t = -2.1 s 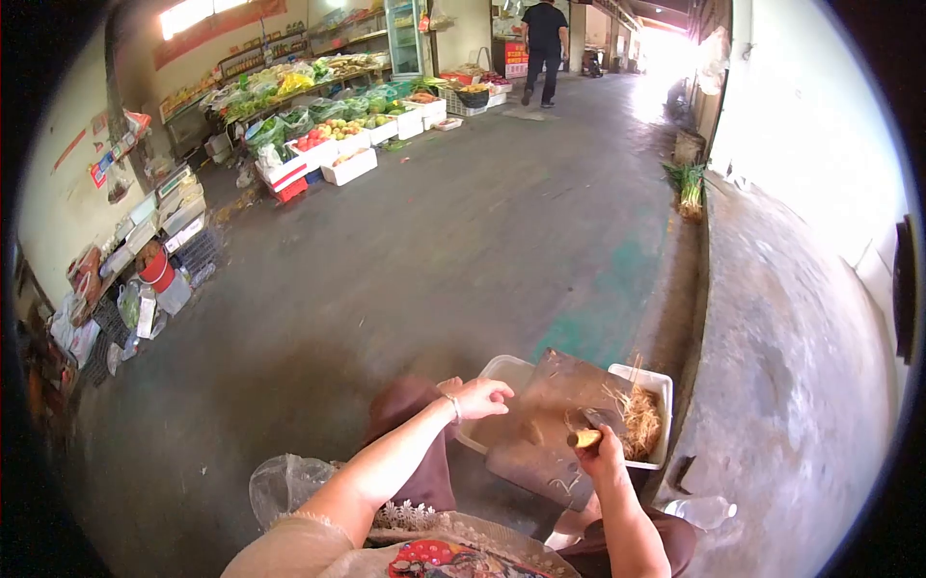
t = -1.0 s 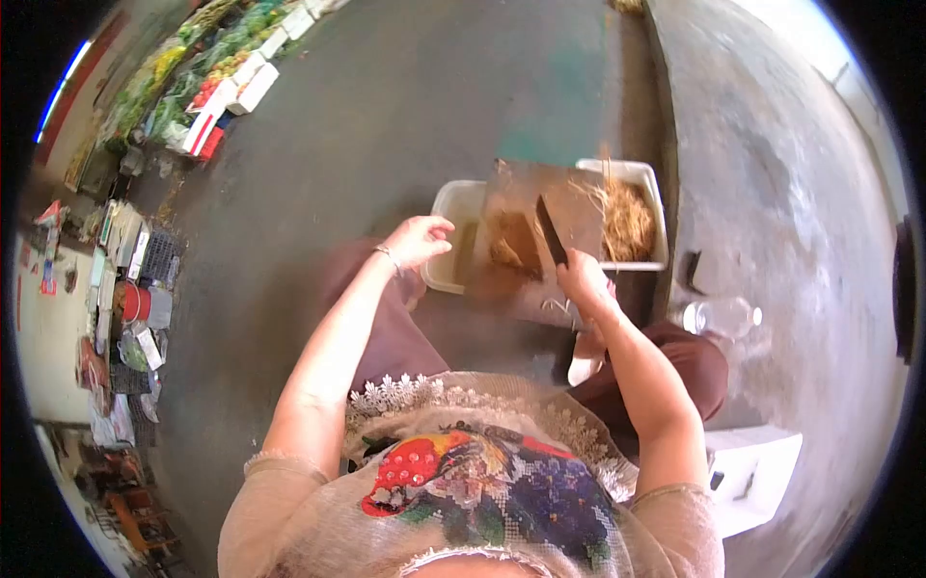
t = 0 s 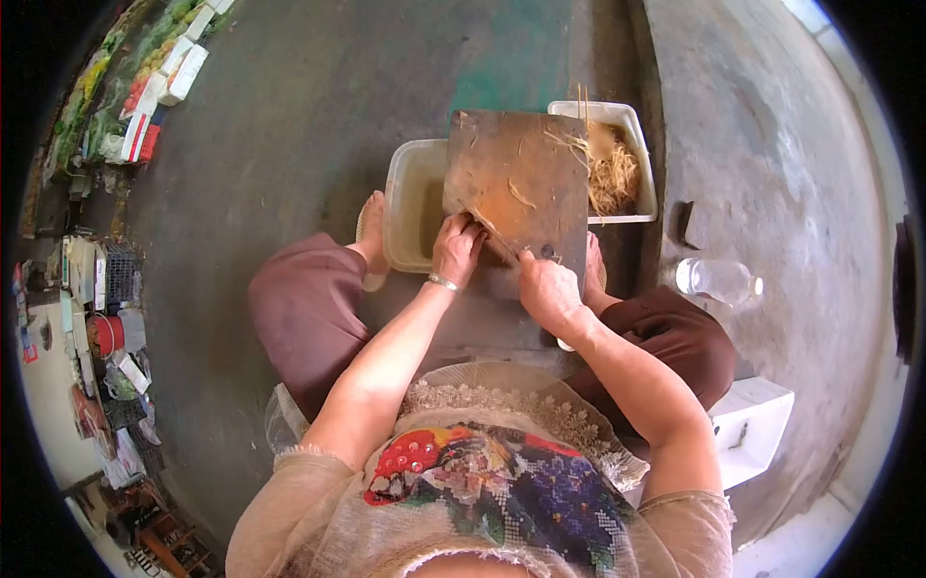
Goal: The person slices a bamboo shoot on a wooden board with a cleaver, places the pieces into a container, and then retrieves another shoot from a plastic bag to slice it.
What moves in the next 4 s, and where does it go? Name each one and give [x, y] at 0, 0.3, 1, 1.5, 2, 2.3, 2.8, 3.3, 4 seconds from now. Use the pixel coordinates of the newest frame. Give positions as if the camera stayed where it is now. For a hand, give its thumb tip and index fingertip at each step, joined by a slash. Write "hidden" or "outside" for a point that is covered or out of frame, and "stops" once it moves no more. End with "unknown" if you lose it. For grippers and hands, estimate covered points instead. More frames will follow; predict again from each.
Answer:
cleaver with wooden handle: [496, 240] [494, 241] [479, 221] [490, 240] [491, 239] [482, 225] [468, 213] [480, 230] [485, 227]
right hand: [530, 276]/[530, 269] [530, 283]/[531, 278] [518, 263]/[521, 258] [528, 289]/[528, 281] [529, 288]/[530, 283] [519, 269]/[519, 264] [505, 256]/[505, 254] [519, 271]/[520, 267] [520, 270]/[522, 266]

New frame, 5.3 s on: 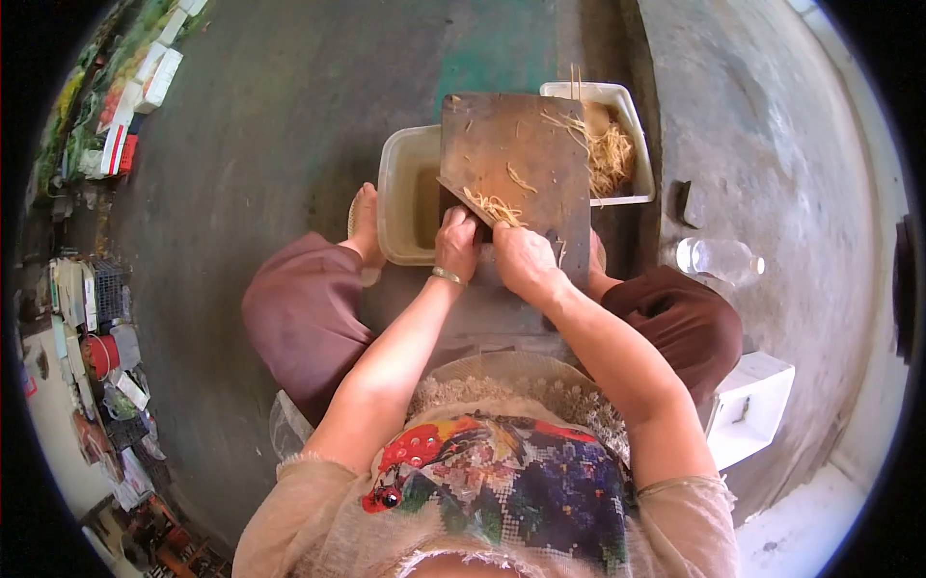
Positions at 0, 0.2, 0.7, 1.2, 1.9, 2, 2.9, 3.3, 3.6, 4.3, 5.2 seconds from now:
cleaver with wooden handle: [467, 204] [488, 214] [472, 206] [472, 204] [485, 224] [492, 231] [483, 229] [479, 223] [477, 227] [473, 219] [469, 216]
right hand: [511, 250]/[511, 247] [528, 260]/[528, 254] [512, 251]/[513, 248] [514, 246]/[516, 242] [527, 268]/[527, 262] [531, 277]/[531, 273] [517, 266]/[519, 262] [517, 261]/[519, 255] [512, 263]/[514, 258] [511, 250]/[514, 249] [505, 250]/[507, 246]

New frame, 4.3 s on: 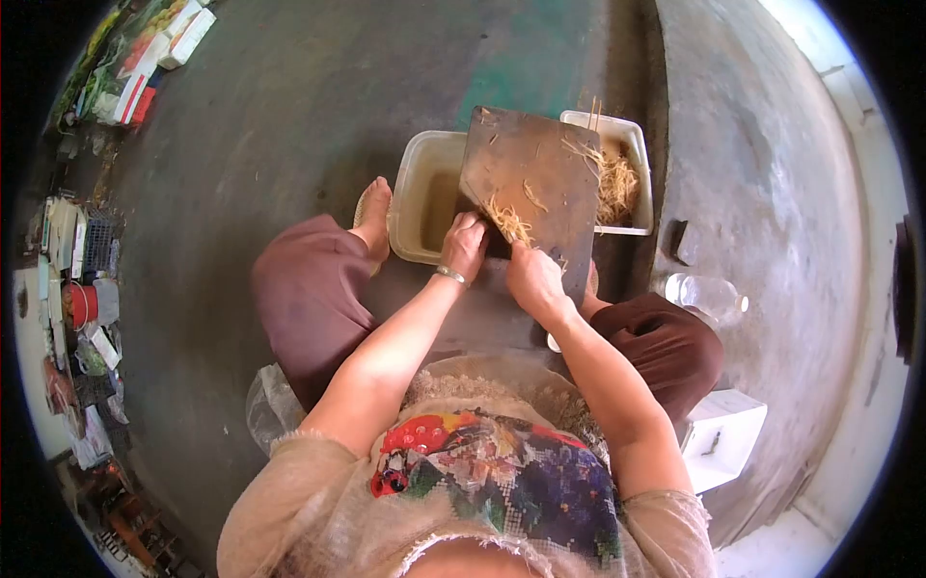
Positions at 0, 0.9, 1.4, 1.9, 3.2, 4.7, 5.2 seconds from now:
right hand: [519, 259]/[521, 259] [514, 258]/[516, 255] [510, 255]/[511, 252] [521, 272]/[525, 263] [521, 269]/[523, 269] [524, 279]/[528, 277] [515, 269]/[519, 267]

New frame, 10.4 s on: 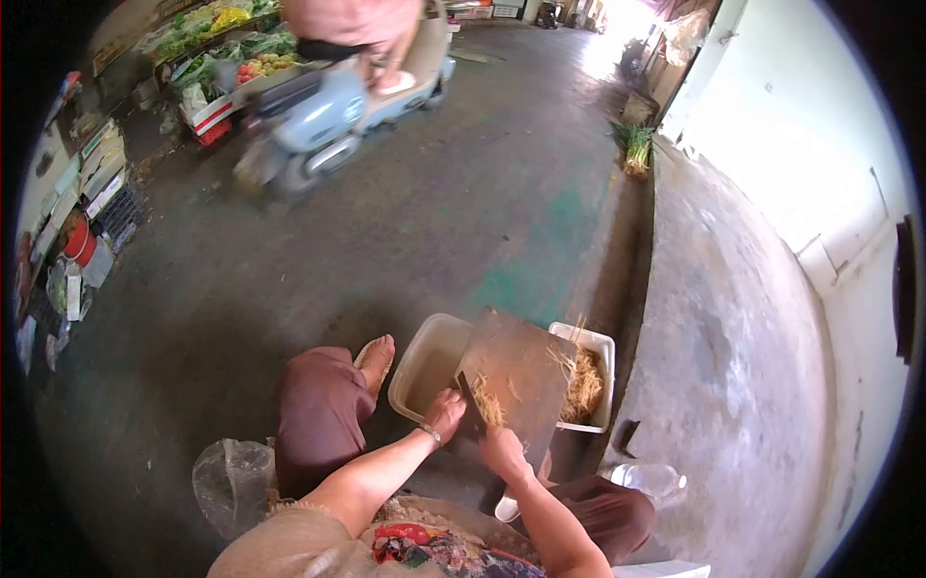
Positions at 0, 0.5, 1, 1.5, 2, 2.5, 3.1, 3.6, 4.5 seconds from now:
cleaver with wooden handle: [472, 403] [473, 407] [474, 404] [464, 419] [581, 377] [499, 385] [600, 374] [557, 392] [512, 400]
left hand: [460, 409]/[462, 407] [459, 412]/[461, 411] [460, 410]/[458, 411] [465, 315]/[469, 310] [468, 323]/[469, 318] [480, 330]/[482, 325] [483, 335]/[483, 332] [481, 337]/[480, 335] [285, 367]/[282, 357]
right hand: [483, 439]/[487, 438] [484, 442]/[489, 442] [484, 442]/[490, 443] [485, 448]/[485, 440] [588, 403]/[589, 400] [519, 409]/[512, 406] [595, 380]/[588, 383] [558, 394]/[541, 392] [514, 423]/[511, 423]

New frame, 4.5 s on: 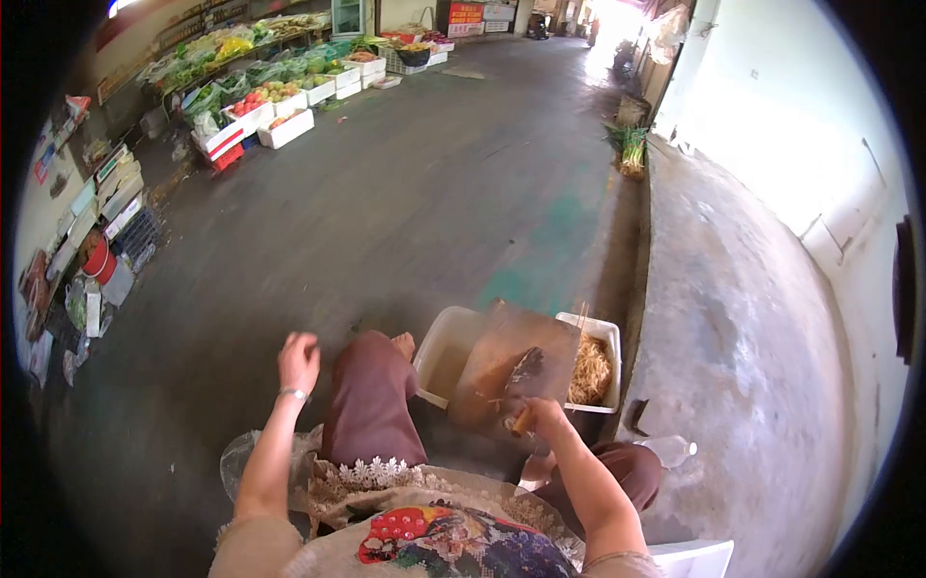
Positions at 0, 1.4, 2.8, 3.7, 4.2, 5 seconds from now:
clear plastic bag: [260, 465] [283, 494] [282, 479] [303, 470] stops
left hand: [315, 351]/[313, 341] [287, 513]/[281, 505] [314, 488]/[317, 476] [329, 459]/[313, 440] [333, 448]/[331, 448] [349, 450]/[344, 446]
right hand: [526, 400]/[523, 401] [520, 400]/[520, 394] [543, 407]/[539, 410] [540, 414]/[536, 417] [540, 419]/[541, 419] [535, 420]/[536, 417]

